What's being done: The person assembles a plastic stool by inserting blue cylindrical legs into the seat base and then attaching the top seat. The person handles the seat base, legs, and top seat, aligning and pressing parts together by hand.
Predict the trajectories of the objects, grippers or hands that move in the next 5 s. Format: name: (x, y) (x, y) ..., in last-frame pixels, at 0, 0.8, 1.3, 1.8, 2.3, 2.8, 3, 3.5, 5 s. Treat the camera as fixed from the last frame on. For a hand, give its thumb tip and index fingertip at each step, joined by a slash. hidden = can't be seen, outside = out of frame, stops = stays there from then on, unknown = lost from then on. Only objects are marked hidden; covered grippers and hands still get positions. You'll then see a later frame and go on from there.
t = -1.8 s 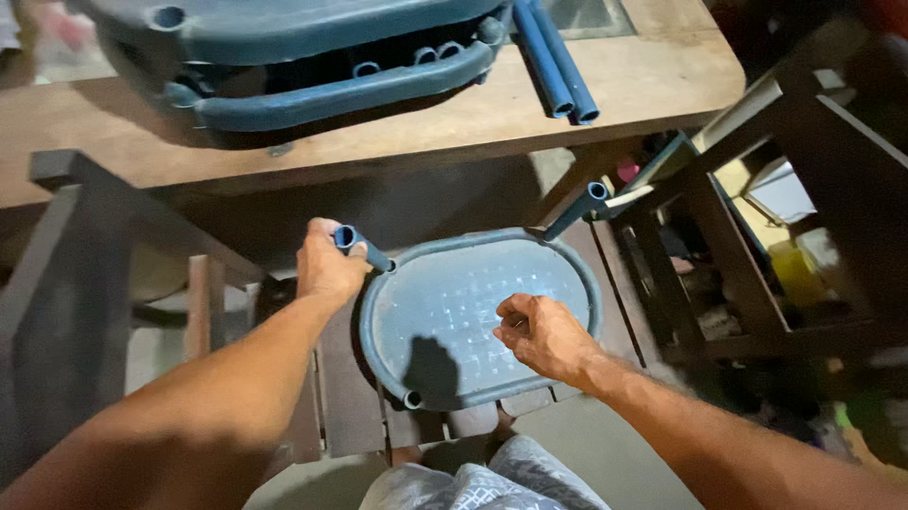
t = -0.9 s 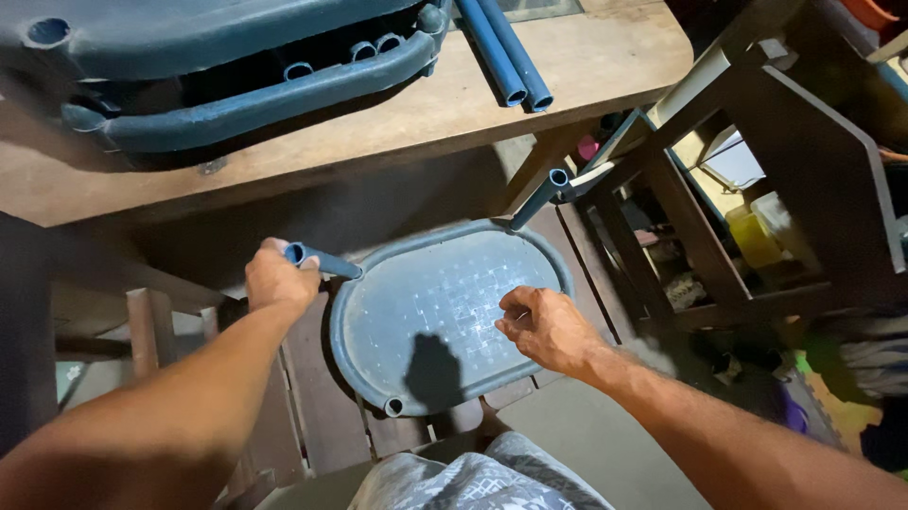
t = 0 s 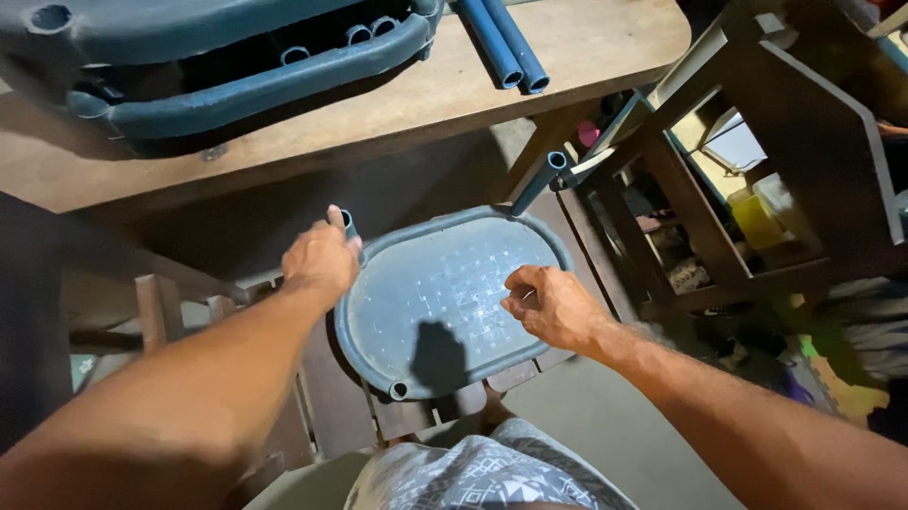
blue plastic tube leg: (512, 34) (512, 34) (512, 34) (512, 34) (512, 34) (534, 72) (555, 100) (566, 198) (516, 273)
left hand: (359, 242)/(331, 207) (339, 282)/(320, 209) (368, 284)/(329, 207) (318, 356)/(308, 378) (326, 407)/(317, 419) (352, 378)/(341, 383) (369, 348)/(357, 354) (457, 262)/(434, 240) (477, 312)/(455, 303)
right hand: (505, 306)/(513, 295) (522, 321)/(530, 306) (532, 356)/(540, 337) (543, 186)/(547, 175) (517, 106)/(542, 106) (542, 124)/(558, 135) (564, 152)/(565, 160) (565, 248)/(559, 262) (486, 257)/(489, 278)

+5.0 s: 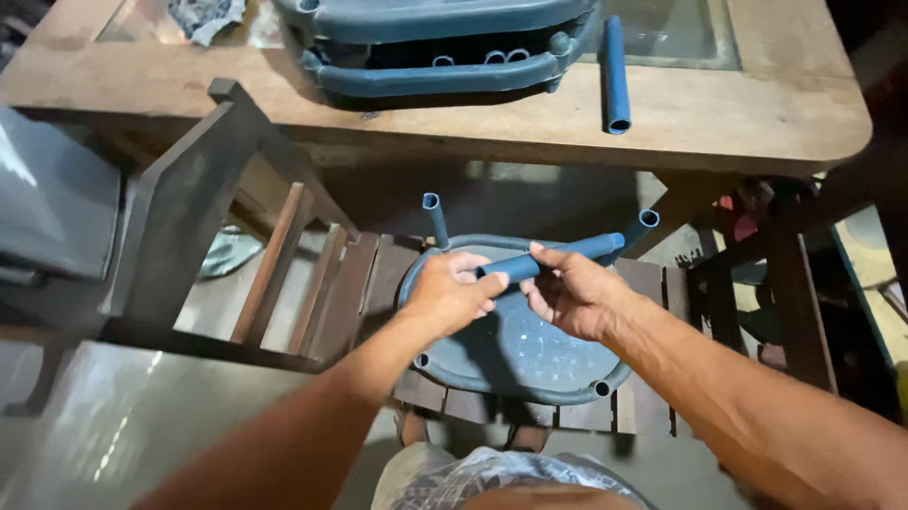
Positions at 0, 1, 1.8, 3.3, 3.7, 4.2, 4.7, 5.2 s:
blue plastic tube leg: (550, 259) (346, 367) (342, 371) (397, 350) (400, 347) (393, 352) stops
left hand: (505, 278)/(495, 271) (360, 366)/(350, 358) (383, 363)/(375, 341) (421, 351)/(406, 333) (424, 353)/(404, 342) (417, 362)/(396, 344) stops
right hand: (535, 244)/(533, 264) (484, 341)/(478, 347) (476, 341)/(473, 350) (512, 343)/(508, 354) (519, 349)/(512, 354) (517, 342)/(510, 346) (516, 339)/(512, 346) (524, 336)/(519, 345)

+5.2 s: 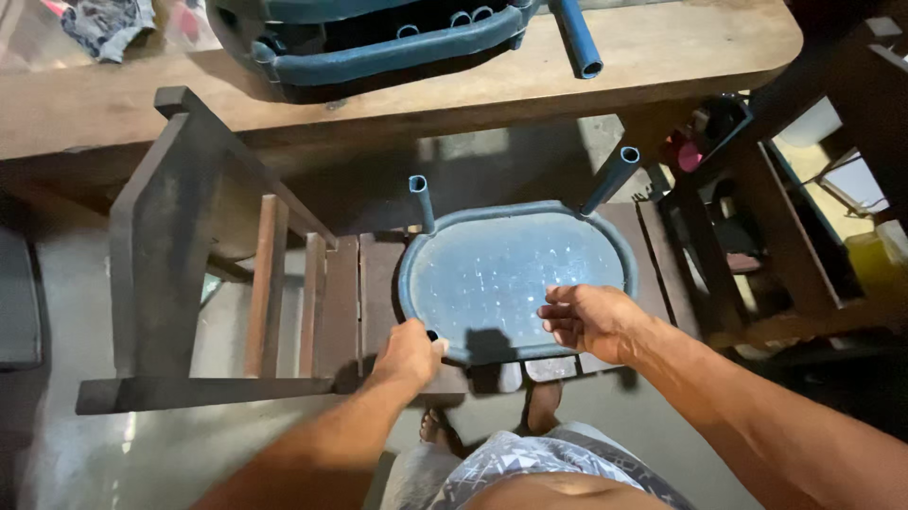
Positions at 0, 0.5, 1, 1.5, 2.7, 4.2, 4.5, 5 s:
left hand: (445, 348)/(421, 338) (442, 359)/(431, 352) (452, 342)/(436, 336) (449, 345)/(430, 339) (443, 342)/(413, 338) (436, 350)/(415, 368) (442, 347)/(429, 359) (441, 357)/(429, 368)
right hand: (550, 292)/(547, 302) (564, 314)/(559, 319) (583, 303)/(578, 310) (585, 312)/(580, 319) (654, 287)/(646, 288) (644, 215)/(637, 224) (636, 209)/(632, 219) (635, 207)/(628, 220)

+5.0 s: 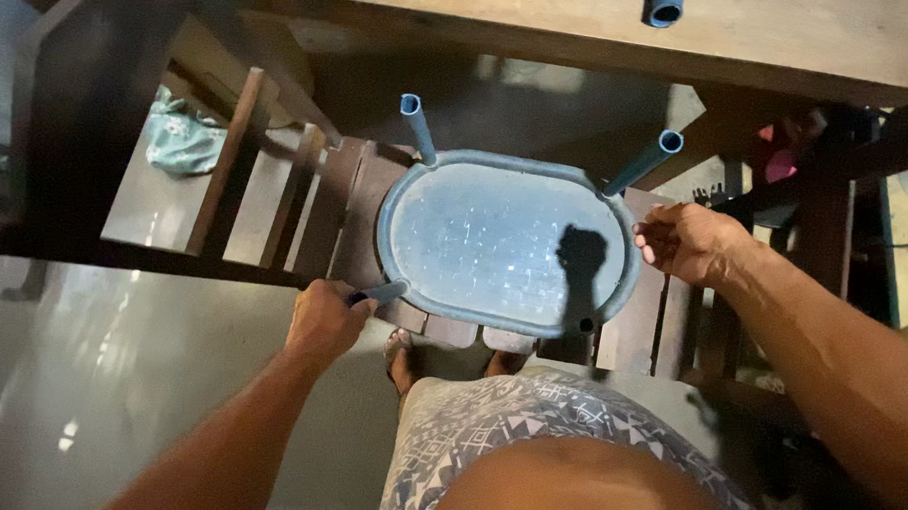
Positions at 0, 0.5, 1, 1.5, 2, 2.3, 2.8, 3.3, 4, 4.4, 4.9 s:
blue plastic tube leg: (376, 293) (373, 276) (386, 265) (386, 263) (373, 279) (363, 291) (352, 306) (353, 309) (366, 312) stops
blue plastic tube leg: (665, 10) (665, 10) (665, 10) outside (661, 2) (664, 88) (615, 288) (612, 387) (608, 374) (627, 346) (595, 359)
left hand: (371, 304)/(358, 309) (374, 283)/(348, 285) (382, 270)/(362, 277) (376, 269)/(358, 261) (378, 270)/(356, 258) (379, 275)/(358, 253) (379, 286)/(364, 261) (376, 288)/(357, 267) (374, 291)/(354, 273) stops
right hand: (656, 209)/(641, 223) (619, 176)/(613, 183) (660, 44)/(668, 62) (624, 17)/outside (647, 100)/(647, 77) (641, 191)/(651, 155) (629, 344)/(660, 316) (624, 409)/(648, 400) (630, 382)/(643, 374) (660, 323)/(671, 330) (599, 361)/(616, 348)

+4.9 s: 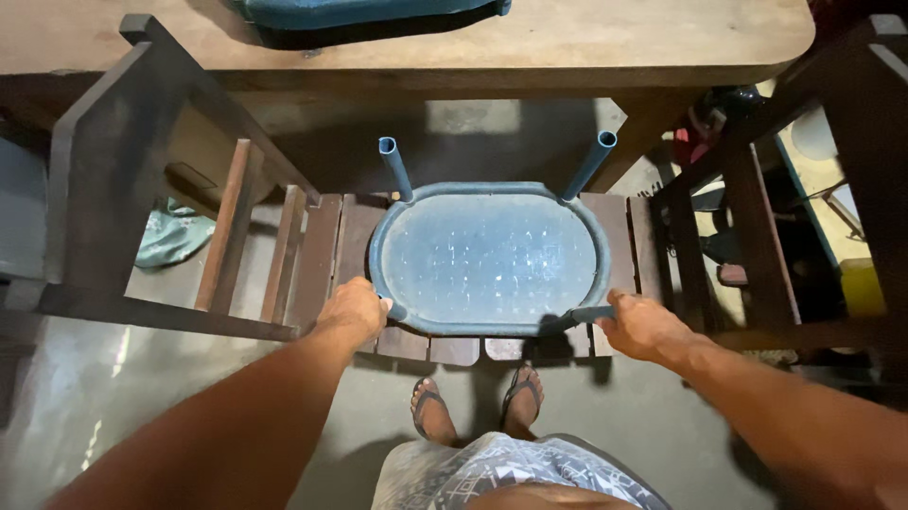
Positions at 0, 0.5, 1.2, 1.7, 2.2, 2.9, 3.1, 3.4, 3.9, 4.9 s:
blue plastic tube leg: (392, 307) (391, 305) (384, 298) (373, 289) (380, 294) (393, 290) (399, 287) (390, 281) stops
blue plastic tube leg: (597, 313) (592, 309) (583, 303) (585, 297) (585, 299) (596, 294) (597, 292) (598, 288) (587, 276) (587, 276)
left hand: (387, 302)/(366, 293) (387, 303)/(367, 292) (384, 300)/(361, 294) (385, 288)/(368, 279) (385, 298)/(370, 292) (386, 290)/(370, 282) (391, 289)/(364, 285) (377, 214)/(370, 223) outside outside
right hand: (601, 318)/(613, 305) (602, 308)/(615, 296) (591, 303)/(609, 294) (590, 299)/(613, 268) (600, 300)/(621, 299) (601, 297)/(617, 294) (597, 294)/(615, 292) (595, 290)/(609, 283) (604, 252)/(626, 244) (597, 295)/(614, 290)

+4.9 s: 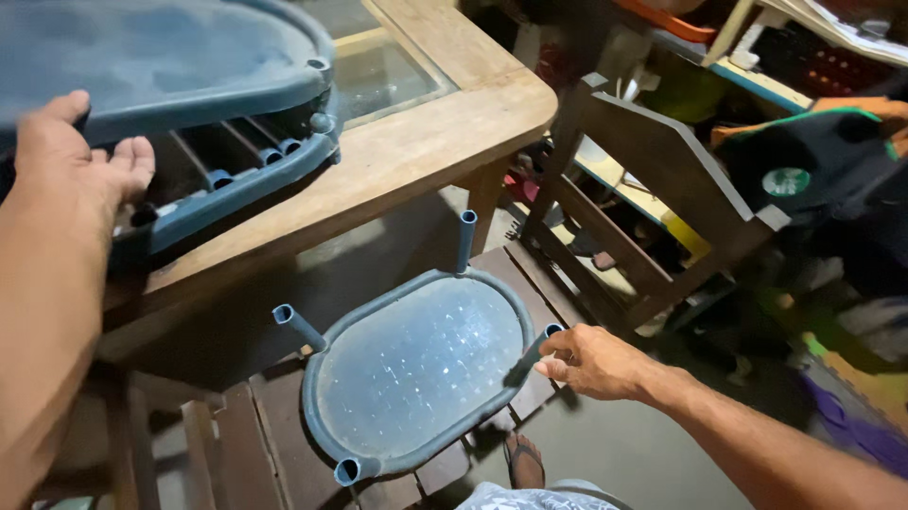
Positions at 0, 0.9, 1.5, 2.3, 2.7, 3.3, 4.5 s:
blue oval plastic top seat: (121, 50) (224, 107) (136, 131) (150, 149) (143, 145) (176, 119) (441, 330)
left hand: (83, 102)/(99, 130) (173, 184)/(188, 188) (105, 179)/(139, 202) (119, 206)/(136, 214) (106, 199)/(120, 205) (68, 230)/(80, 225) (214, 406)/(266, 384)
right hand: (540, 368)/(547, 352) (503, 310)/(504, 305) (467, 290)/(475, 290) (352, 191)/(355, 154) (297, 131)/(327, 98) (373, 77)/(369, 92) (582, 263)/(566, 266)

